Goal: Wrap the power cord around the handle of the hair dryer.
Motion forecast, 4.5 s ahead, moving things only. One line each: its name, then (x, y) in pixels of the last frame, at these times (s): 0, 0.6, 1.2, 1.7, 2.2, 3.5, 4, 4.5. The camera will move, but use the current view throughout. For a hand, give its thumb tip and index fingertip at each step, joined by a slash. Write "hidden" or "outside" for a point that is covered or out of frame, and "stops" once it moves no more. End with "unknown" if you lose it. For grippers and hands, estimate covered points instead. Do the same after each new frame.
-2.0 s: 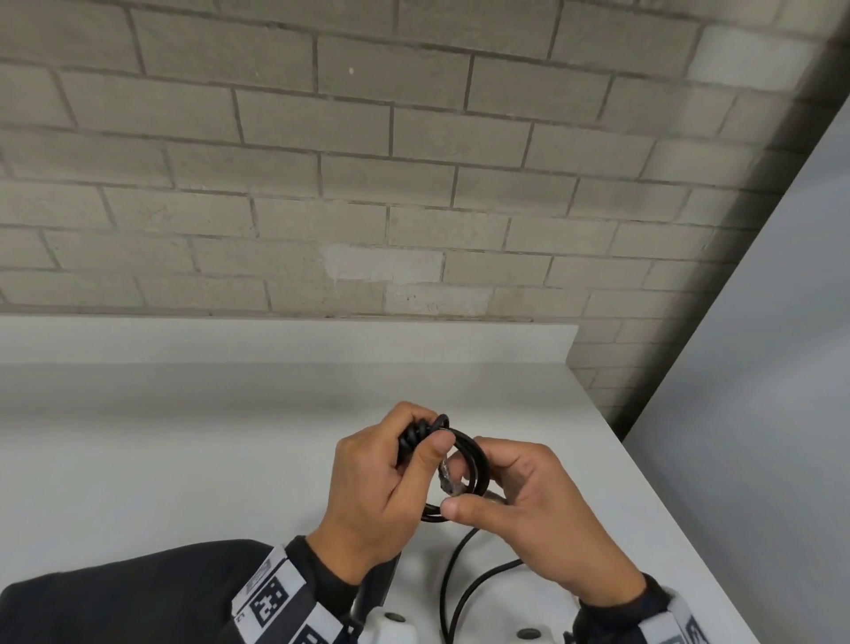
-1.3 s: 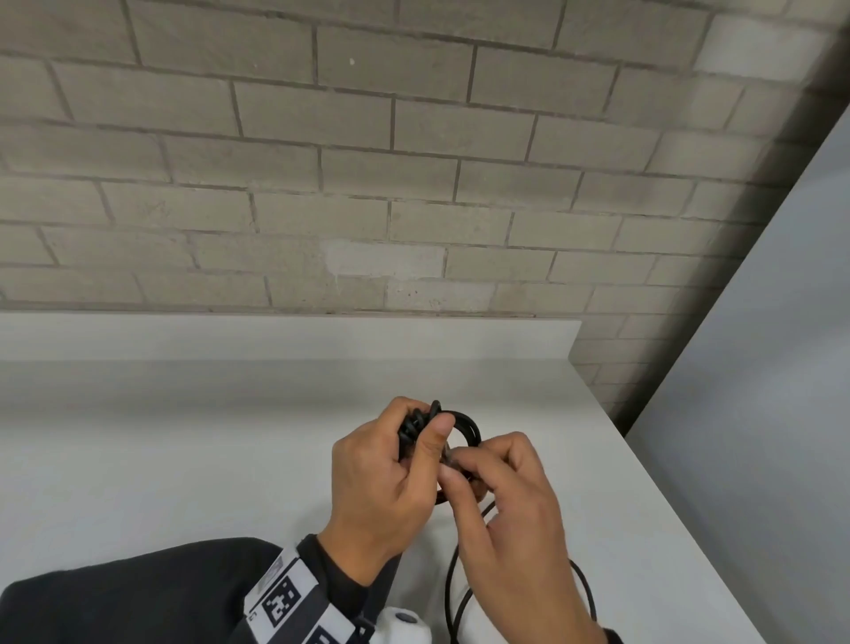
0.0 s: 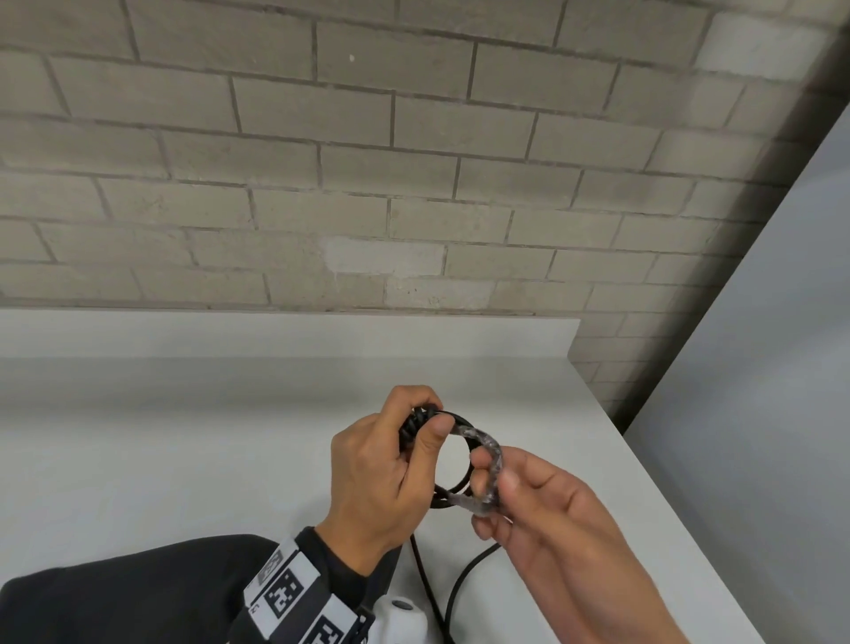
black hair dryer with power cord: (417, 428) (423, 429) (425, 420) (421, 418) (399, 408) (401, 417) (422, 427) (419, 422)
left hand: (442, 406)/(438, 407) (446, 408)/(439, 415) (451, 397)/(434, 408) (449, 397)/(433, 407) (422, 386)/(409, 397) (422, 393)/(412, 403) (445, 405)/(431, 414) unknown
right hand: (507, 496)/(462, 465) (455, 516)/(457, 494) (540, 577)/(517, 425) (485, 521)/(482, 501) (647, 516)/(646, 498) unknown

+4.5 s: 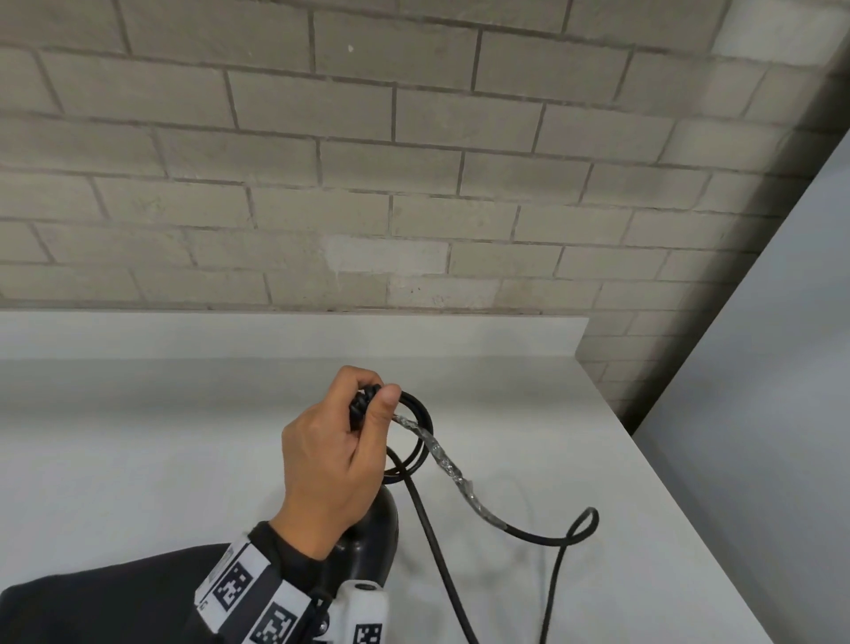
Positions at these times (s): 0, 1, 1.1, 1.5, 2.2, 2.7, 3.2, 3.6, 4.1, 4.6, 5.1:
black hair dryer with power cord: (420, 435) (413, 426) (407, 422) (404, 424) (417, 439) (433, 455) (443, 455) (439, 483) (414, 460) (432, 457) (420, 439)

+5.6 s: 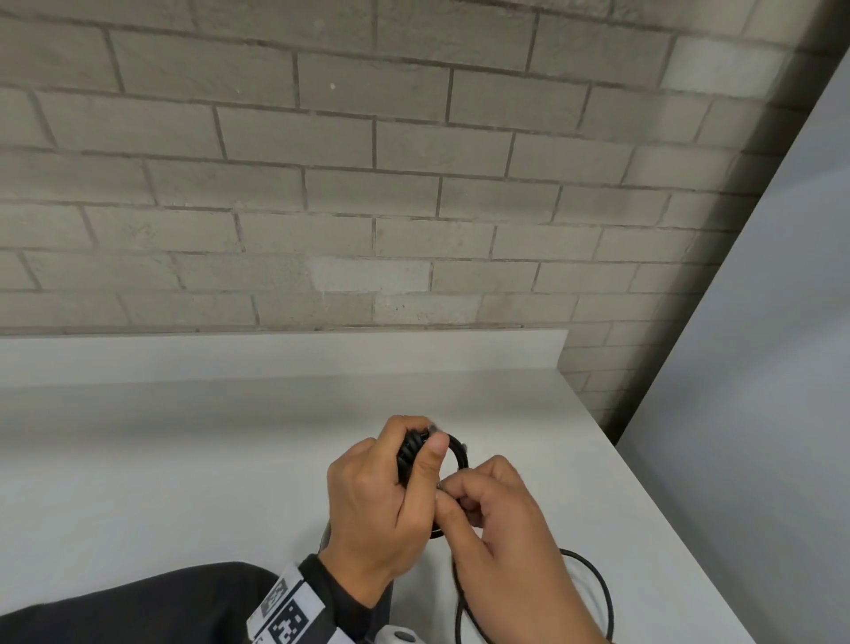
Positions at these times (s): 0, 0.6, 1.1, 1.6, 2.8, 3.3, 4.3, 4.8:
black hair dryer with power cord: (413, 449) (400, 443) (408, 445) (406, 443) (392, 430) (387, 430) (397, 433) (375, 428)
left hand: (432, 432)/(438, 430) (420, 421)/(427, 431) (426, 426)/(432, 435) (429, 422)/(434, 435) (411, 407)/(417, 414) (405, 408)/(409, 418) (416, 413)/(416, 419) (393, 408)/(395, 414)
right hand: (428, 496)/(422, 517) (424, 533)/(440, 466) (473, 510)/(465, 504) (451, 554)/(453, 508) (456, 544)/(440, 529) (608, 483)/(561, 460) (404, 522)/(401, 532) (511, 633)/(505, 621)

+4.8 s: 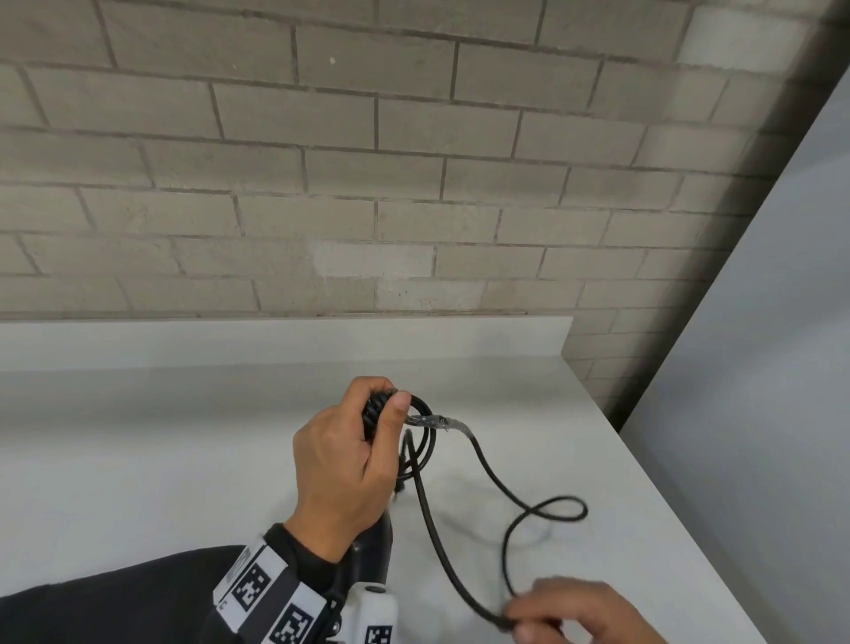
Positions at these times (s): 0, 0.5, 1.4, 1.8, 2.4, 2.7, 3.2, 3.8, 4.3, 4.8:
black hair dryer with power cord: (377, 414) (373, 415) (368, 420) (372, 424) (359, 420) (382, 434) (393, 454) (386, 453) (386, 443) (385, 434)
left hand: (395, 394)/(397, 400) (393, 396)/(394, 398) (386, 401)/(389, 408) (392, 404)/(396, 410) (378, 399)/(385, 404) (403, 413)/(414, 423) (450, 459)/(419, 451) (419, 438)/(412, 447) (419, 430)/(422, 427) (418, 420)/(420, 430)
right hand: (513, 620)/(508, 607) (477, 625)/(454, 536) (504, 580)/(503, 526) (454, 487)/(455, 462) (452, 482)/(451, 452) (481, 411)/(477, 407) (442, 391)/(441, 400) (430, 457)/(408, 454) (410, 487)/(430, 492) (422, 463)/(413, 448)

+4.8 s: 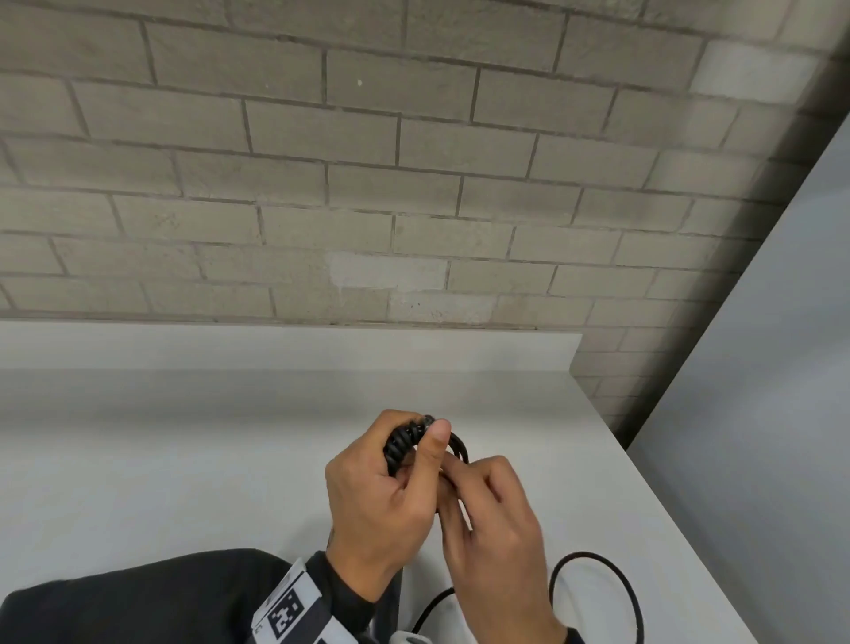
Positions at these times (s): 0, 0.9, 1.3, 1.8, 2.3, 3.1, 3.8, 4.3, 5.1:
black hair dryer with power cord: (405, 441) (409, 434) (405, 436) (399, 434) (386, 427) (381, 423) (375, 422) (366, 422) (384, 428)
left hand: (440, 429)/(438, 438) (445, 415)/(444, 415) (439, 416)/(440, 421) (432, 411)/(430, 421) (417, 404)/(418, 415) (412, 399)/(414, 409) (409, 398)/(410, 408) (399, 398)/(402, 407) (417, 402)/(418, 411)
right hand: (440, 470)/(430, 457) (452, 498)/(444, 495) (493, 460)/(473, 511) (438, 529)/(426, 510) (541, 523)/(532, 506) (410, 534)/(408, 501) (446, 600)/(433, 554) (470, 587)/(459, 595) (411, 579)/(394, 549)

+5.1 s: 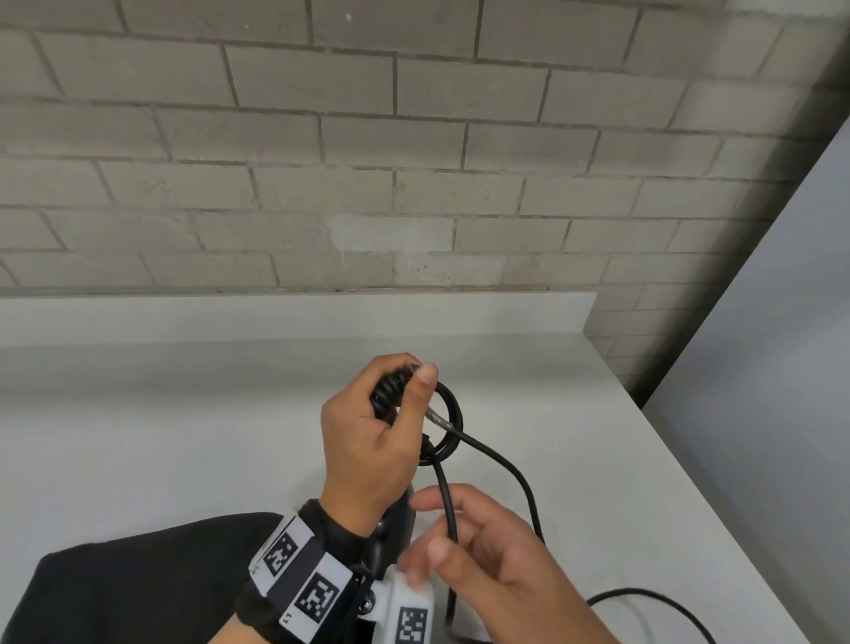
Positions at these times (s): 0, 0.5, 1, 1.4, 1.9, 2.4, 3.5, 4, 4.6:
black hair dryer with power cord: (390, 393) (352, 384) (381, 394) (376, 392) (384, 420) (395, 433) (407, 418) (407, 413) (415, 398)
left hand: (424, 366)/(426, 375) (382, 354)/(391, 362) (414, 370)/(417, 378) (409, 368)/(412, 377) (418, 402)/(429, 406) (448, 422)/(437, 420) (455, 403)/(451, 388) (453, 401)/(443, 392) (449, 382)/(447, 373)
right hand: (422, 545)/(404, 514) (508, 626)/outside (446, 519)/(488, 446) (454, 468)/(447, 443) (463, 375)/(457, 374) (456, 398)/(444, 410) (450, 453)/(444, 442) (455, 453)/(446, 440) (454, 438)/(444, 443)

